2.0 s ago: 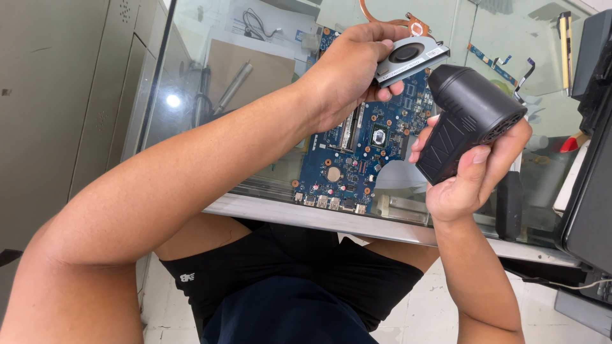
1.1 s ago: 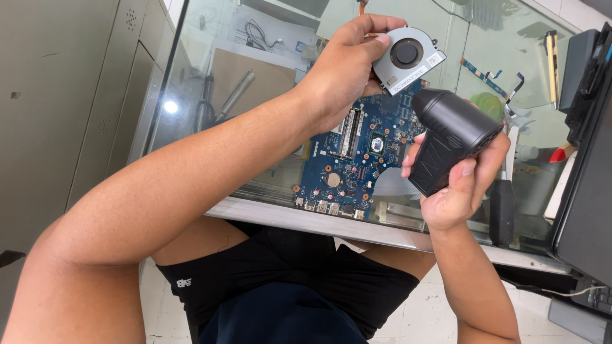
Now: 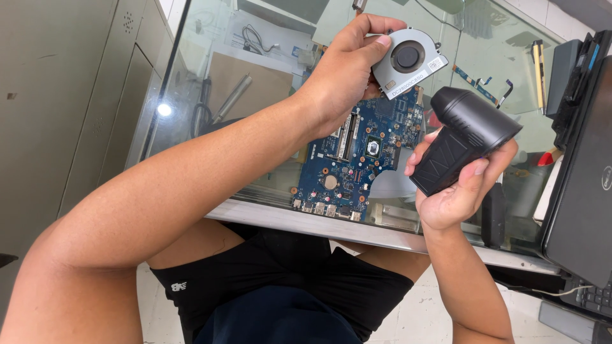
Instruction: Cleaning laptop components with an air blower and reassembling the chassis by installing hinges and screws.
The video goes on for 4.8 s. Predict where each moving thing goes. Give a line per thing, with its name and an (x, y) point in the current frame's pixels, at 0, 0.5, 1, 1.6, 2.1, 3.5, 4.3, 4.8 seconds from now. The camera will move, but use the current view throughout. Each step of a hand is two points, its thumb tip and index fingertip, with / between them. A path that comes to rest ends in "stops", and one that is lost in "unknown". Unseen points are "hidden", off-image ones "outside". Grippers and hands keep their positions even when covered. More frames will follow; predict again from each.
silver laptop cooling fan: (408, 61) (409, 67) (414, 80) (412, 82) (412, 95) (412, 77) (413, 89) (412, 75)
black handheld air blower: (466, 134) (475, 131) (475, 129) (469, 131) (468, 130) (456, 132) (457, 130) (449, 132)
left hand: (384, 38)/(403, 31) (401, 40)/(412, 32) (416, 60)/(427, 51) (414, 59)/(423, 50) (417, 73)/(427, 66) (408, 52)/(423, 45) (412, 63)/(429, 57) (408, 48)/(424, 43)
right hand: (479, 159)/(482, 130) (490, 155)/(490, 127) (489, 150)/(489, 124) (483, 151)/(484, 123) (483, 150)/(484, 123) (465, 152)/(468, 125) (465, 148)/(468, 125) (461, 152)/(465, 120)

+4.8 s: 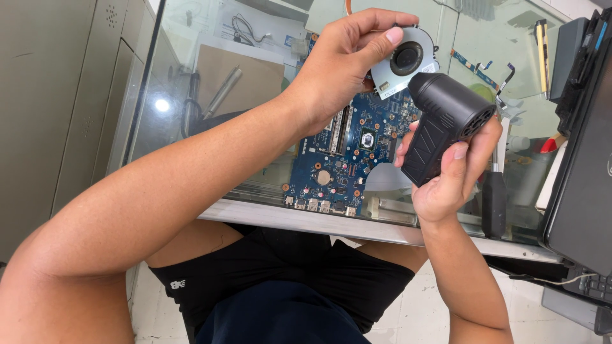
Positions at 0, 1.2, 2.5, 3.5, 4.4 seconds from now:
silver laptop cooling fan: (405, 61) (408, 60) (407, 54) (421, 61) (409, 44)
black handheld air blower: (446, 121) (435, 124) (464, 119) (448, 124) (457, 122)
left hand: (400, 32)/(418, 25) (399, 35)/(418, 22) (393, 31)/(413, 20) (401, 52)/(413, 35) (388, 36)/(386, 30)
right hand: (458, 142)/(463, 108) (446, 147)/(452, 112) (473, 142)/(478, 112) (458, 148)/(468, 109) (466, 144)/(472, 114)

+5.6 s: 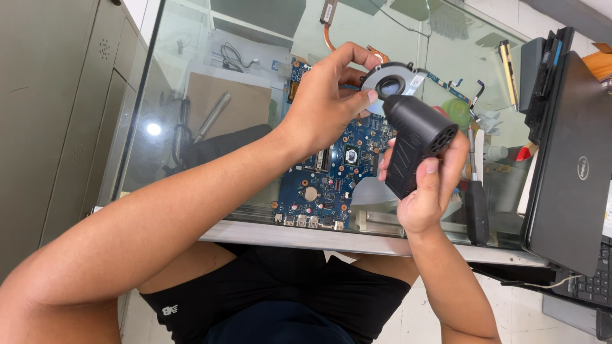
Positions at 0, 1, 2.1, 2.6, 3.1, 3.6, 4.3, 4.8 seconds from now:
silver laptop cooling fan: (392, 86) (404, 66) (421, 90) (421, 82) (424, 80) (421, 94) (421, 80) (420, 82)
black handheld air blower: (415, 139) (439, 143) (446, 147) (437, 150) (449, 145) (454, 146) (441, 147) (452, 148)
left hand: (373, 93)/(375, 72) (376, 77)/(371, 93) (396, 127)/(369, 134) (396, 120)/(370, 130) (396, 115)/(373, 126) (398, 120)/(374, 132) (397, 103)/(375, 118) (400, 106)/(378, 117)
right hand: (428, 158)/(432, 119) (450, 170)/(455, 137) (459, 171)/(459, 146) (454, 175)/(459, 124) (470, 167)/(462, 139) (475, 170)/(469, 137) (455, 178)/(467, 124) (463, 179)/(470, 129)

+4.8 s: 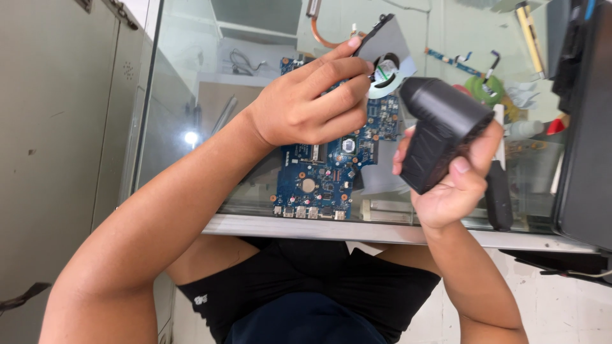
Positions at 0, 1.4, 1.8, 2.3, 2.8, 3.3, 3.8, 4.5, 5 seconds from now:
silver laptop cooling fan: (386, 59) (388, 66) (385, 59) (360, 33) (324, 12) outside outside outside (415, 188)
black handheld air blower: (442, 126) (434, 131) (435, 134) (424, 133) (415, 126) (419, 125) (420, 126) (426, 124) (557, 104)
left hand: (368, 88)/(351, 102) (368, 88)/(356, 102) (364, 79)/(359, 91) (347, 46)/(323, 44) (314, 9)/(292, 19) outside outside outside (414, 184)/(426, 168)
right hand: (453, 158)/(463, 103) (454, 158)/(453, 111) (455, 159)/(451, 113) (447, 156)/(441, 114) (437, 147)/(429, 108) (440, 140)/(431, 106) (442, 140)/(432, 109) (459, 137)/(438, 106) (563, 125)/(579, 85)

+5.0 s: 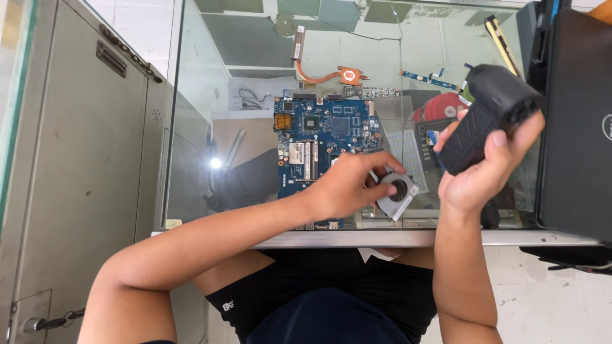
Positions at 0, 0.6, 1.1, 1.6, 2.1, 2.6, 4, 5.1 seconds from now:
silver laptop cooling fan: (397, 193) (426, 204) stops
black handheld air blower: (490, 113) (520, 96) (498, 104) (495, 106) (494, 108) (506, 117) stops
copper heatsink with heat pipe: (313, 80) (313, 80) (313, 80) (313, 80) (320, 79) (289, 52) (282, 186) (307, 200)
blue laptop motherboard: (323, 151) (323, 151) (323, 151) (323, 151) (323, 151) (323, 151) (322, 160) (343, 173)
left hand: (392, 190)/(401, 175) (419, 202)/(425, 189) (418, 206)/(421, 177) (286, 97)/(289, 74) (298, 72)/(309, 67) (273, 3)/(278, 9) (277, 196)/(271, 169) (303, 221)/(303, 196)
right hand: (493, 130)/(507, 95) (516, 105)/(547, 76) (490, 112)/(524, 88) (490, 119)/(526, 90) (482, 119)/(525, 89) (495, 120)/(526, 93) (350, 233)/(364, 197) (360, 219)/(370, 222)

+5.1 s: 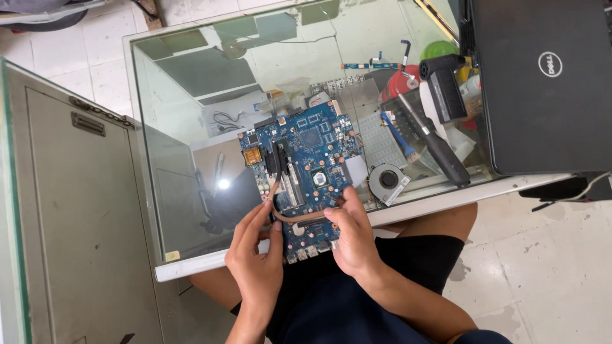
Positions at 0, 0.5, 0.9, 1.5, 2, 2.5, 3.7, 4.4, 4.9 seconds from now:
copper heatsink with heat pipe: (274, 205) (439, 211) outside outside outside (554, 106) (530, 127) stops
blue laptop motherboard: (301, 174) (491, 176) outside outside outside (599, 91) (553, 114) stops
black Dell laptop lid: (549, 65) (549, 65) (542, 65) (540, 70) (492, 60) (267, 117) (267, 148) (265, 147) (256, 139)
left hand: (275, 225)/(268, 203) (366, 154)/(368, 134) (511, 117)/(469, 96) (522, 133)/(505, 106) (444, 155)/(419, 119) (226, 231)/(218, 203) (187, 207)/(208, 174) (186, 135)/(202, 120) (190, 113)/(202, 97)
right hand: (329, 210)/(338, 210) (520, 231)/(507, 181) outside outside outside outside (358, 140)/(313, 123) (327, 185)/(274, 204) (308, 178)/(269, 191)

